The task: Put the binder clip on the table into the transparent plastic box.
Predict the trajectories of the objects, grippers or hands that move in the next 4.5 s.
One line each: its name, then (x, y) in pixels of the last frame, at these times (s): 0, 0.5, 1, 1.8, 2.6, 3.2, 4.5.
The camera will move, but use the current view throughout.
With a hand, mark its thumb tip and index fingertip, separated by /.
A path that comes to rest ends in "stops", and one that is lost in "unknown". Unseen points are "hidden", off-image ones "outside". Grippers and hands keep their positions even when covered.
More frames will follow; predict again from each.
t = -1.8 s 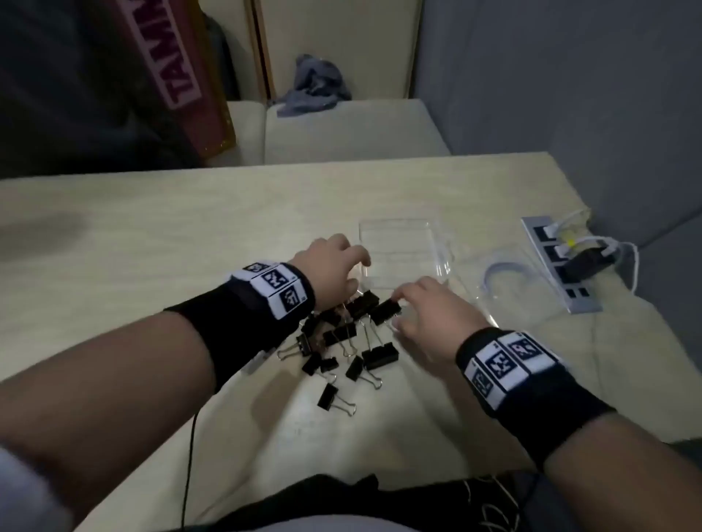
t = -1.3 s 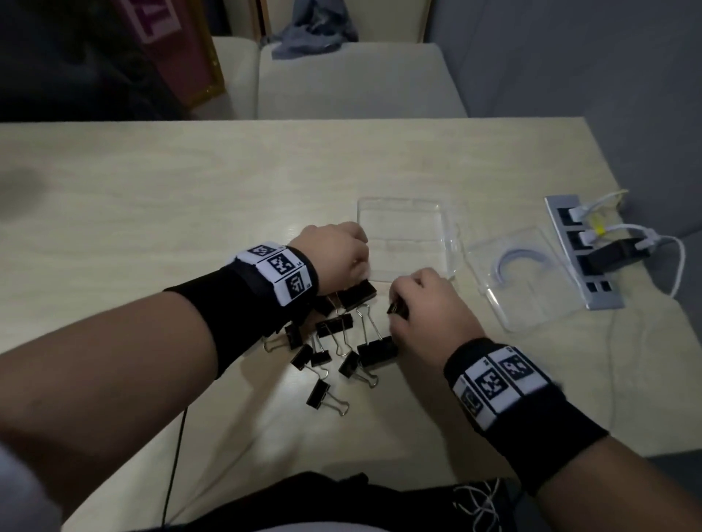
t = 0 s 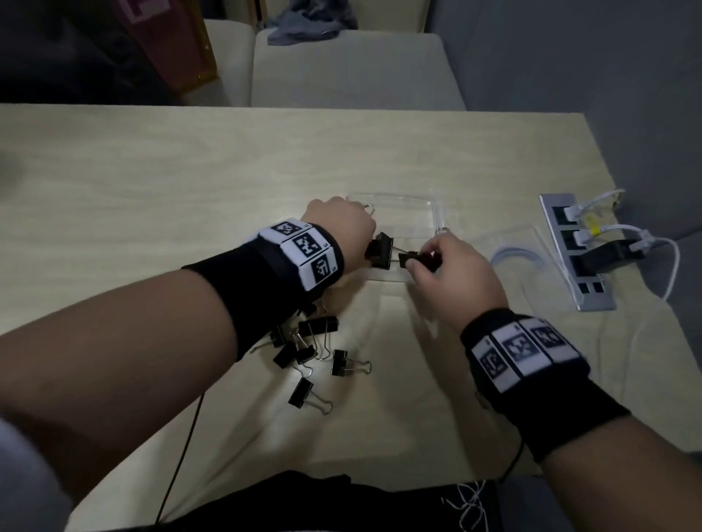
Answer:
large black binder clip: (420, 261) (387, 272) (385, 305) (385, 305) (385, 305) (385, 305) hidden
large black binder clip: (381, 250) (367, 266) (360, 281) (369, 295) (375, 309) (363, 320) (328, 328)
large black binder clip: (318, 326) (318, 326) (318, 326) (391, 299) (434, 270) (412, 274) hidden
left hand: (364, 251)/(358, 243) (357, 271)/(354, 266) (354, 276)/(354, 259) (355, 277)/(354, 279) (376, 294)/(380, 275) (368, 315)/(375, 295) (391, 260)/(395, 245)
right hand: (412, 258)/(422, 252) (402, 276)/(410, 288) (347, 333)/(344, 325) (402, 301)/(397, 294) (448, 264)/(448, 259) (413, 298)/(404, 271) (401, 295)/(398, 291)

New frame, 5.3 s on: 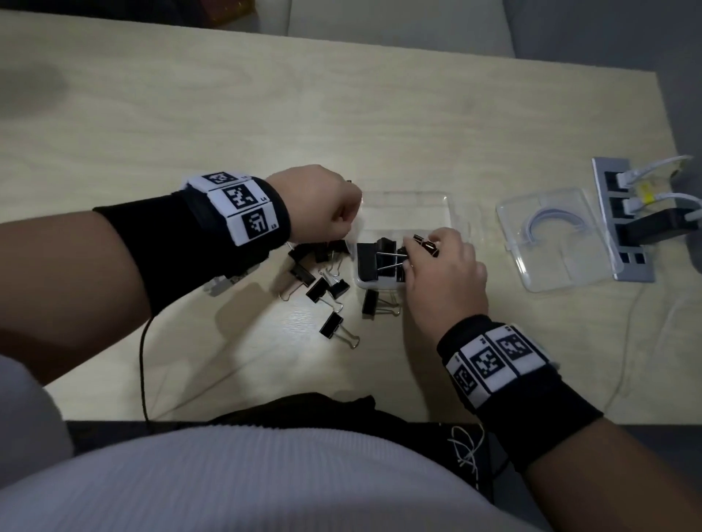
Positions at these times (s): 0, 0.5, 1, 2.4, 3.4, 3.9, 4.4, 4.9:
large black binder clip: (426, 246) (453, 220) (453, 220) (495, 192) (473, 222) (467, 223) (462, 218) (469, 229)
large black binder clip: hidden (336, 203) (327, 206) hidden hidden (445, 214) (443, 220) hidden
left hand: (343, 220)/(343, 220) (303, 218)/(303, 213) (320, 217)/(335, 197) (457, 200)/(453, 201) (450, 236)/(439, 218) (442, 227)/(436, 204) (435, 219)/(431, 205) (434, 216)/(443, 203)
right hand: (411, 267)/(410, 243) (401, 267)/(391, 267) (394, 259)/(389, 251) (486, 214)/(494, 205) (473, 224)/(483, 210) (472, 231)/(479, 231) (470, 236)/(465, 239) (488, 227)/(476, 199)

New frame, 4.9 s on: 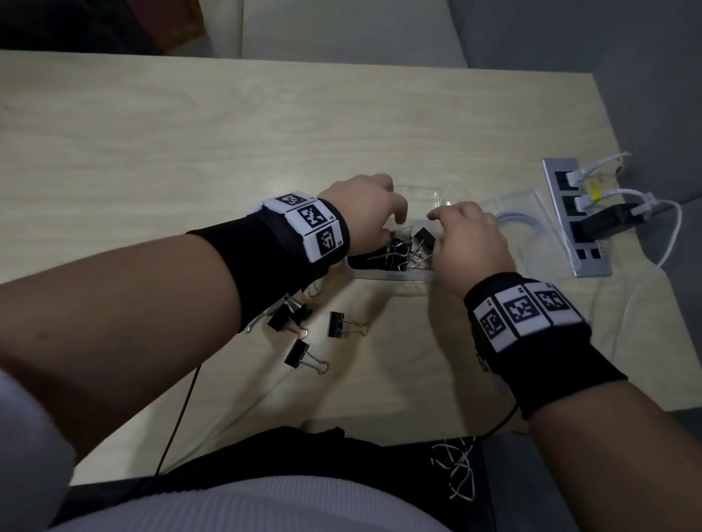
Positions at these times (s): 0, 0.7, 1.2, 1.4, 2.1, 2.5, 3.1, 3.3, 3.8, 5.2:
transparent plastic box: (399, 234) (397, 232) (396, 234) (394, 233) (394, 230) (394, 230) (394, 230) (394, 230) (388, 222) (387, 221)
small black binder clip: (296, 353) (296, 353) (296, 353) (296, 353) (308, 347) (335, 323) (392, 218) (399, 185) (379, 187) hidden
small black binder clip: (336, 324) (336, 324) (336, 324) (336, 324) hidden hidden (402, 219) (411, 192) (398, 200) hidden
small black binder clip: (280, 318) (280, 318) (280, 318) (280, 318) (280, 318) (280, 318) (280, 318) (280, 318) (280, 318) (342, 318)
small black binder clip: hidden hidden hidden hidden (285, 282) (296, 275) (300, 280) stops
small black binder clip: hidden hidden hidden hidden (273, 287) (282, 269) (295, 243) (294, 237) (291, 222) (361, 201)
left hand: (391, 231)/(400, 217) (380, 282)/(398, 217) (379, 270)/(389, 214) (374, 273)/(392, 207) (268, 298)/(308, 266) (284, 301)/(302, 260) (298, 253)/(291, 237) (297, 258)/(294, 234) (293, 235)/(288, 220) (348, 209)/(365, 201)
right hand: (445, 238)/(432, 210) (405, 274)/(420, 203) (411, 275)/(409, 224) (408, 275)/(410, 216) (319, 357)/(306, 331) (339, 326)/(329, 309) (389, 229)/(375, 208) (386, 193)/(404, 158) (349, 255)/(351, 245) (357, 315)/(345, 301)

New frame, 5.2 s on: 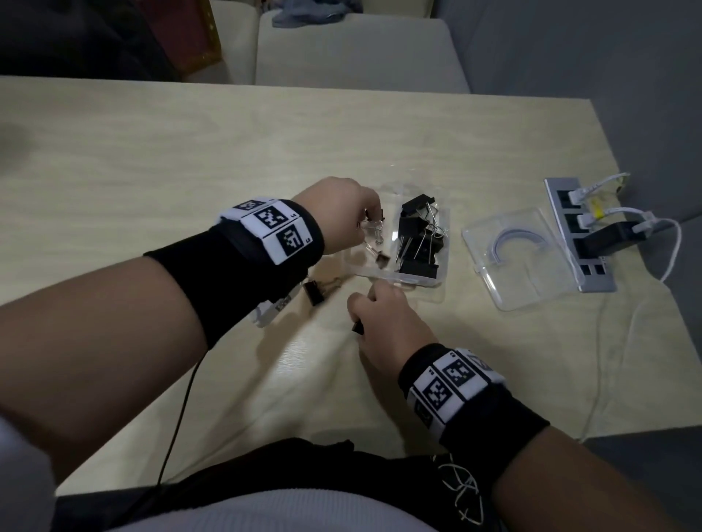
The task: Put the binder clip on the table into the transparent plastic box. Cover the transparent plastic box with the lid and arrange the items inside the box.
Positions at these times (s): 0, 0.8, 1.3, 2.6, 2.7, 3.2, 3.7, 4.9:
transparent plastic box: (399, 236) (399, 236) (399, 236) (395, 238) (396, 237) (378, 257) stops
transparent lid with handle: (519, 258) (519, 258) (519, 258) (519, 258) (519, 258) (519, 258) (510, 267) (507, 271)
small black binder clip: (359, 327) (364, 327) (367, 309) hidden hidden hidden hidden hidden
small black binder clip: (314, 292) (314, 292) (314, 292) (360, 218) hidden hidden hidden hidden
large black binder clip: (417, 205) (417, 205) (417, 205) (417, 205) (417, 205) (417, 205) hidden (400, 240)
left hand: (360, 225)/(377, 217) (349, 206)/(345, 190) (304, 269)/(303, 232) (361, 226)/(367, 202) (355, 244)/(362, 218) (335, 264)/(332, 230) (393, 252)/(395, 241) (397, 209)/(398, 201)
right hand: (368, 326)/(357, 313) (367, 326)/(365, 319) (369, 313)/(366, 306) (402, 247)/(409, 223) (420, 246)/(425, 217) (440, 256)/(449, 236) (474, 297)/(498, 286) (469, 302)/(489, 290)

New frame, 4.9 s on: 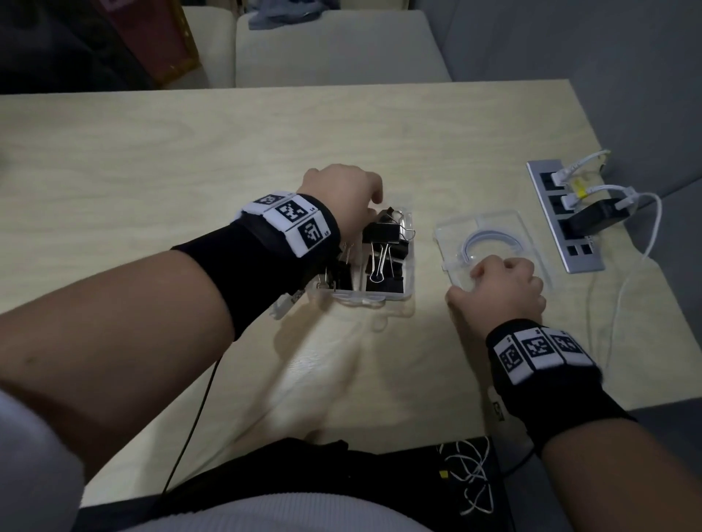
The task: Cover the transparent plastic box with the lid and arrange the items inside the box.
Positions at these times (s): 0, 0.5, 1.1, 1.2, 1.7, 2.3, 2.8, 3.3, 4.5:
transparent lid with handle: (491, 257) (370, 191) (367, 217) (375, 204) (388, 199) (376, 249) (356, 236) (357, 242) (342, 168)
left hand: (375, 202)/(377, 194) (328, 135)/(346, 143) (313, 228)/(317, 204) (321, 218)/(326, 195) (312, 174)/(325, 163) (336, 197)/(337, 191) (312, 220)/(302, 238) (315, 225)/(305, 238) (286, 171)/(288, 187)
right hand: (456, 291)/(476, 277) (404, 239)/(412, 236) (390, 274)/(394, 252) (402, 242)/(424, 213) (508, 174)/(438, 194) (428, 200)/(429, 182) (404, 227)/(407, 226) (411, 233)/(412, 241) (419, 223)/(414, 218)

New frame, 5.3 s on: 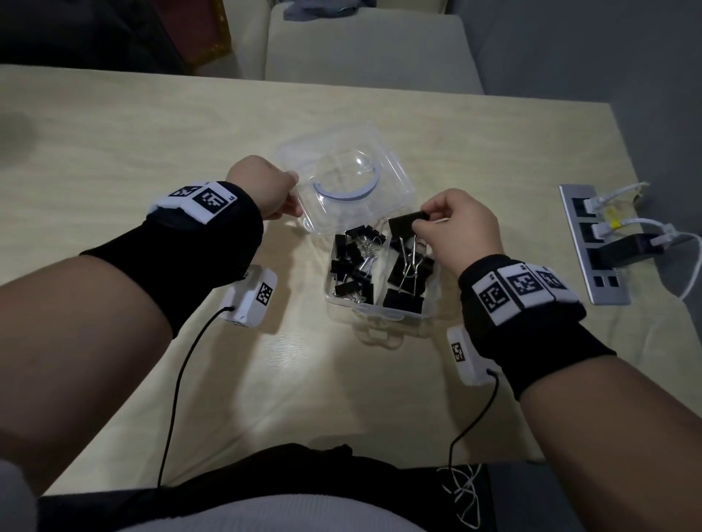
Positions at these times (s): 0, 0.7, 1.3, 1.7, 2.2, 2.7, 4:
transparent lid with handle: (344, 178) (356, 188) (394, 257) (389, 254) (390, 252) (387, 252) (378, 258)
left hand: (291, 172)/(299, 193) (300, 176)/(305, 197) (339, 233)/(331, 254) (332, 223)/(327, 231) (341, 234)/(333, 235) (341, 237)/(332, 242) (373, 199)/(385, 183)
right hand: (419, 222)/(422, 210) (443, 219)/(429, 211) (450, 258)/(446, 250) (441, 258)/(441, 260) (446, 251)/(444, 248) (445, 262)/(441, 277) (404, 308)/(404, 320)

